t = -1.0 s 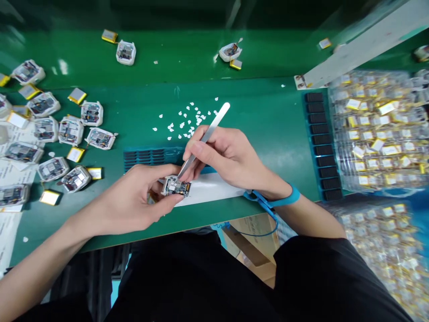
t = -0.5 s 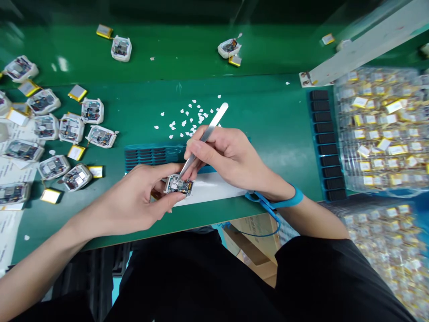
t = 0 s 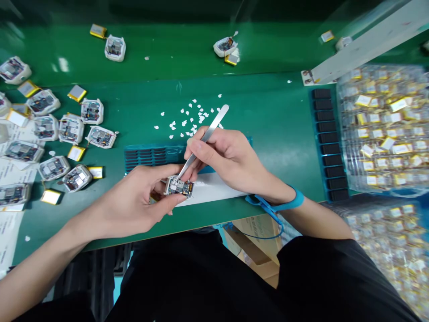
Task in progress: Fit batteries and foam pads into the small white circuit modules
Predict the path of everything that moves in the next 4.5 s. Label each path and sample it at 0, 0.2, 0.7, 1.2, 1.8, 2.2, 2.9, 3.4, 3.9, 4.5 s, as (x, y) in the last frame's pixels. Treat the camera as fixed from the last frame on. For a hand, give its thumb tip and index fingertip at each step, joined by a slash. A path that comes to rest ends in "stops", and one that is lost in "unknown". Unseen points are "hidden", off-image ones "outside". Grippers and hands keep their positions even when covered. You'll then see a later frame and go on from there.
small white circuit module with attached battery: (179, 186) (179, 186) (179, 186) (178, 188) (164, 162) (156, 167) hidden hidden (135, 123) (146, 140)
metal tweezers: (203, 142) (205, 141) (210, 140) (210, 143) (245, 137) (204, 151) (201, 165) (217, 144) (228, 170) (202, 191)
small black foam pad: hidden hidden hidden hidden hidden hidden hidden (175, 140) (166, 130) (159, 157)
left hand: (185, 195)/(189, 192) (185, 195)/(190, 191) (185, 195)/(193, 188) (184, 197)/(187, 198) (163, 165)/(174, 155) (150, 168)/(164, 167) (169, 182)/(178, 180) (172, 179)/(182, 180) (133, 128)/(139, 132) (150, 144)/(133, 152)
right hand: (187, 142)/(192, 161) (188, 141)/(193, 161) (189, 148)/(190, 162) (189, 153)/(190, 166) (207, 147)/(197, 158) (183, 163)/(181, 166) (187, 163)/(182, 166) (190, 150)/(184, 150) (197, 158)/(182, 153) (176, 173)/(168, 167)

